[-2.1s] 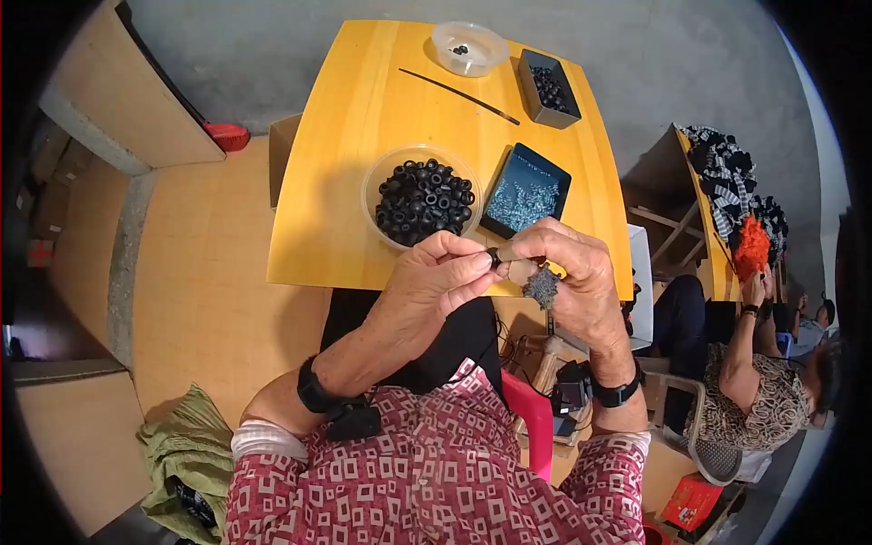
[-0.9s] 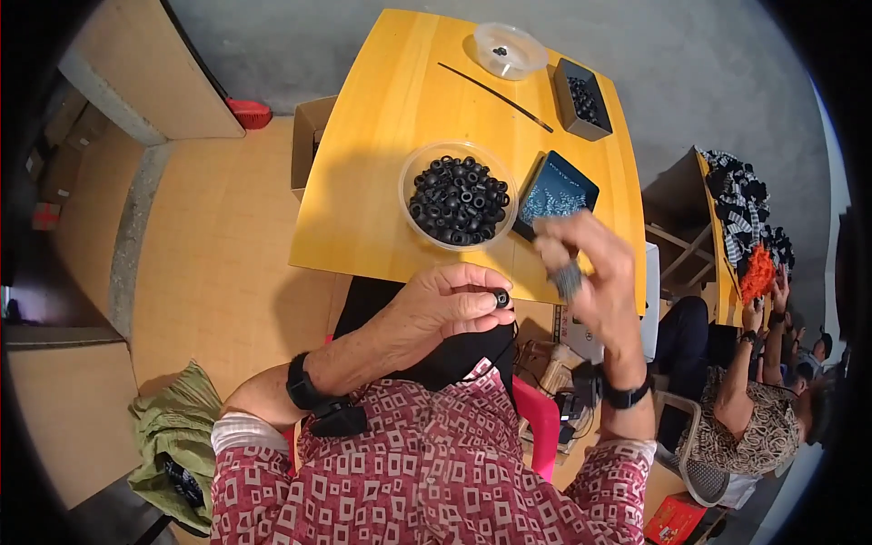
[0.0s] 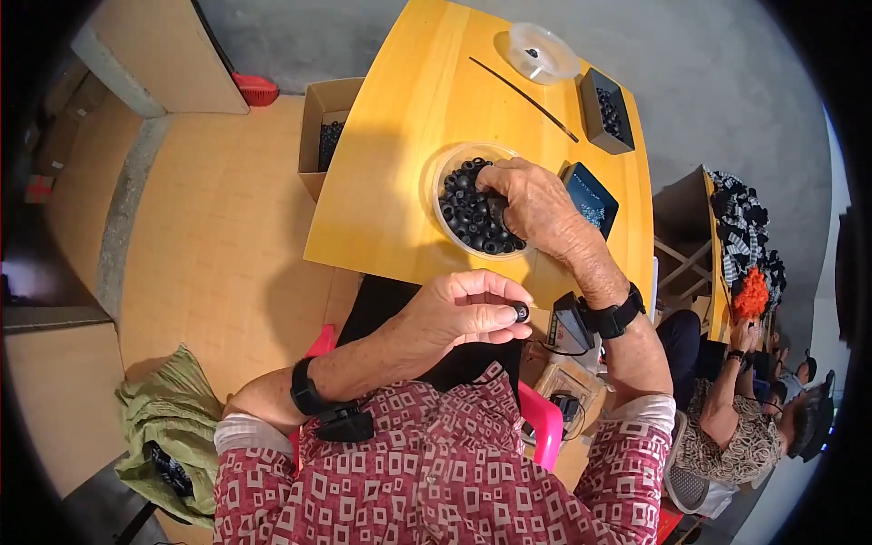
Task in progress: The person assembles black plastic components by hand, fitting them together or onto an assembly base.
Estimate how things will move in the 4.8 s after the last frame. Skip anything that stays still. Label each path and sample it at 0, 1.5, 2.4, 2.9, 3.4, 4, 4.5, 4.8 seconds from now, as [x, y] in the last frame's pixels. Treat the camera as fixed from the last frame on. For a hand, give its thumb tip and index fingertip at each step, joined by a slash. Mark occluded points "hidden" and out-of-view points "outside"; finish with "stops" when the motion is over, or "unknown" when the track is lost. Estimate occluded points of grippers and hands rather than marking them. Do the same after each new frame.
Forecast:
black plastic knob with metal insert: [519, 312] hidden [502, 284] [498, 284] [494, 279] stops
right hand: [511, 203]/[492, 187] [531, 223]/[510, 208] [520, 223]/[515, 209] [528, 218]/[509, 205] [514, 231]/[490, 215] [506, 234]/[502, 220] [507, 221]/[475, 204] [495, 221]/[471, 206]

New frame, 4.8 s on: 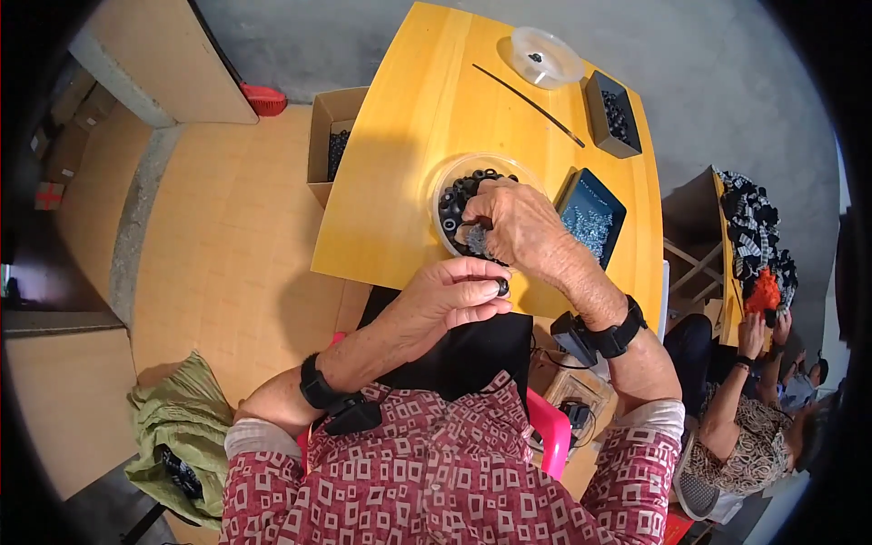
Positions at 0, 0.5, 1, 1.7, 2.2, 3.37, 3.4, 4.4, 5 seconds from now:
black plastic knob with metal insert: [501, 286] [504, 289] [499, 288] [541, 292] [558, 315] [564, 328] [564, 327] stops
small black plastic ring: hidden hidden hidden [560, 276] [572, 296] [583, 327] [586, 326] [574, 327] [571, 323]
left hand: [489, 285]/[502, 275] [495, 287]/[505, 279] [489, 288]/[500, 276] [526, 290]/[544, 273] [545, 314]/[561, 296] [554, 334]/[563, 312] [553, 334]/[562, 312] [547, 331]/[558, 315] [548, 327]/[558, 309]
right hand: [501, 229]/[476, 215] [494, 229]/[478, 219] [518, 230]/[522, 221] [546, 293]/[557, 278] [574, 317]/[584, 290] [589, 337]/[593, 320] [591, 337]/[595, 320] [585, 339]/[588, 324] [584, 340]/[585, 322]

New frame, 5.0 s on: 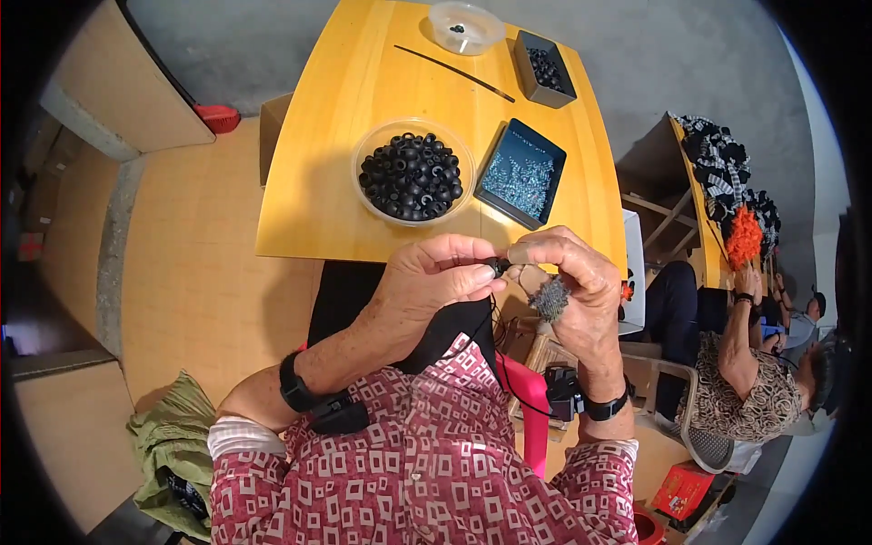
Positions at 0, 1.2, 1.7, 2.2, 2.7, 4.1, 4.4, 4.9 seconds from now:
black plastic knob with metal insert: [493, 267] [491, 276] [486, 279] [497, 286] [502, 304] [489, 314] [474, 304] [468, 303]
small black plastic ring: [504, 263] [493, 272] [487, 270] [501, 277] [504, 295] [492, 311] [476, 299] [471, 299]
left hand: [482, 271]/[492, 253] [478, 274]/[486, 264] [480, 272]/[489, 273] [489, 274]/[500, 277] [488, 299]/[495, 293] [509, 240]/[531, 247] [501, 234]/[541, 258] [496, 225]/[539, 259]
right hand: [524, 280]/[518, 258] [490, 291]/[501, 261] [492, 298]/[493, 260] [498, 294]/[506, 262] [491, 309]/[506, 277] [476, 318]/[499, 287] [453, 319]/[483, 287] [444, 319]/[477, 287]

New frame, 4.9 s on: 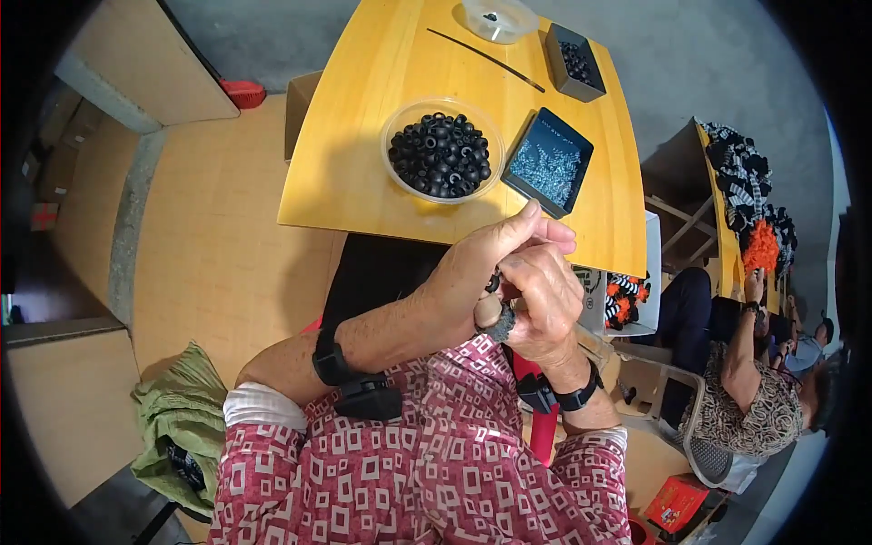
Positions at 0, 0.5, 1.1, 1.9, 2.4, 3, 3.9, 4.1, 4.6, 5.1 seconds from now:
black plastic knob with metal insert: [493, 282] [495, 272] [497, 281] [509, 265] [503, 258] [506, 259] [507, 257] [505, 258] stops
small black plastic ring: [496, 278] [499, 266] [501, 275] [513, 259] [512, 254] [516, 258] [518, 252] [515, 254] [512, 259] [505, 257]
left hand: [526, 206]/[565, 244] [526, 171]/[581, 224] [531, 185]/[568, 238] [502, 263]/[515, 257] [496, 268]/[504, 250] [494, 274]/[500, 250] [497, 270]/[503, 247] [496, 269]/[502, 246] [495, 277]/[502, 253] [491, 267]/[497, 247]
right hand: [468, 296]/[503, 267] [488, 270]/[511, 255] [481, 276]/[508, 256] [490, 270]/[509, 234] [515, 266]/[519, 242] [532, 259]/[533, 249] [530, 261]/[530, 245] [526, 266]/[529, 250] [521, 276]/[521, 251] [501, 285]/[514, 247]

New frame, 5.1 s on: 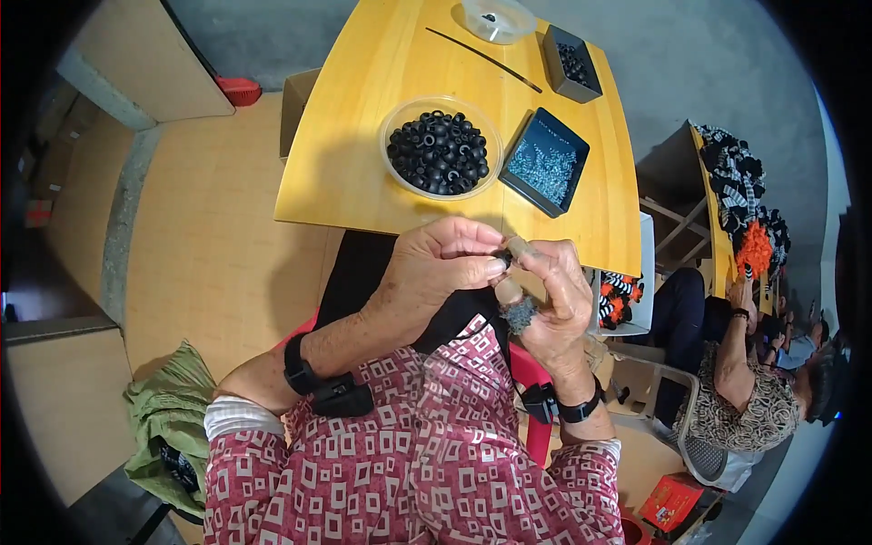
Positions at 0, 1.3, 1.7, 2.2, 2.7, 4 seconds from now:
black plastic knob with metal insert: [501, 259] [500, 261] [497, 260] [504, 269] [501, 270] [467, 278]
small black plastic ring: [505, 255] [504, 261] [500, 259] [508, 267] [503, 268] [470, 273]
left hand: [492, 265]/[497, 245] [493, 269]/[497, 244] [491, 261]/[491, 229] [494, 268]/[496, 226] [495, 267]/[493, 231] [489, 201]/[526, 225]
right hand: [501, 282]/[515, 244] [521, 279]/[511, 257] [496, 285]/[498, 250] [520, 276]/[513, 258] [495, 283]/[508, 256] [466, 286]/[474, 264]

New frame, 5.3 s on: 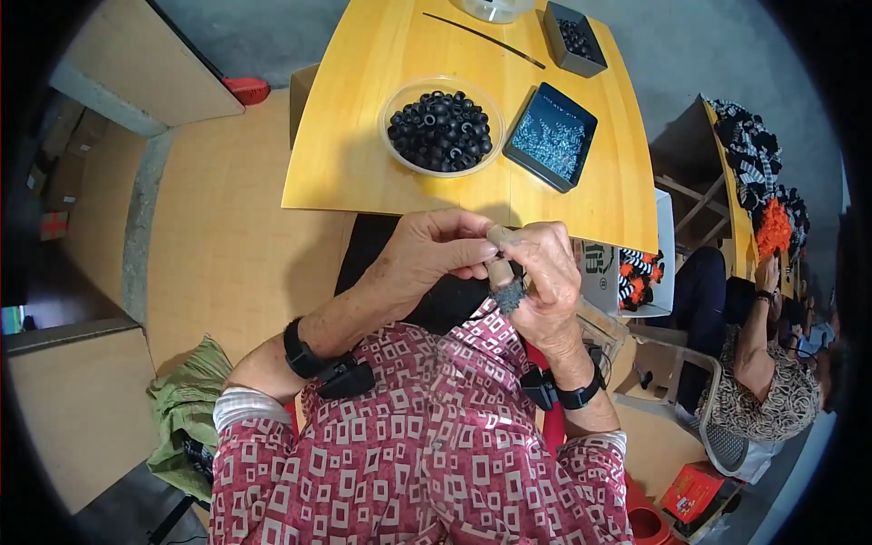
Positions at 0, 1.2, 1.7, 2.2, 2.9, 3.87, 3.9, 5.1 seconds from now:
black plastic knob with metal insert: hidden [486, 305] [483, 299] [486, 279] hidden [476, 290] [475, 288] [481, 285]
small black plastic ring: hidden hidden [487, 297] [488, 278] hidden hidden hidden [484, 283]
left hand: [489, 247]/[497, 240] [474, 306]/[483, 292] [504, 259]/[515, 254] [498, 232]/[527, 262] [488, 272]/[483, 235] [479, 278]/[482, 263] [479, 277]/[482, 262] [494, 197]/[531, 227]
right hand: [496, 261]/[499, 239] [484, 321]/[481, 293] [470, 308]/[489, 292] [479, 287]/[483, 276] [505, 292]/[494, 264] [471, 298]/[480, 271] [471, 298]/[479, 271] [464, 288]/[479, 265]

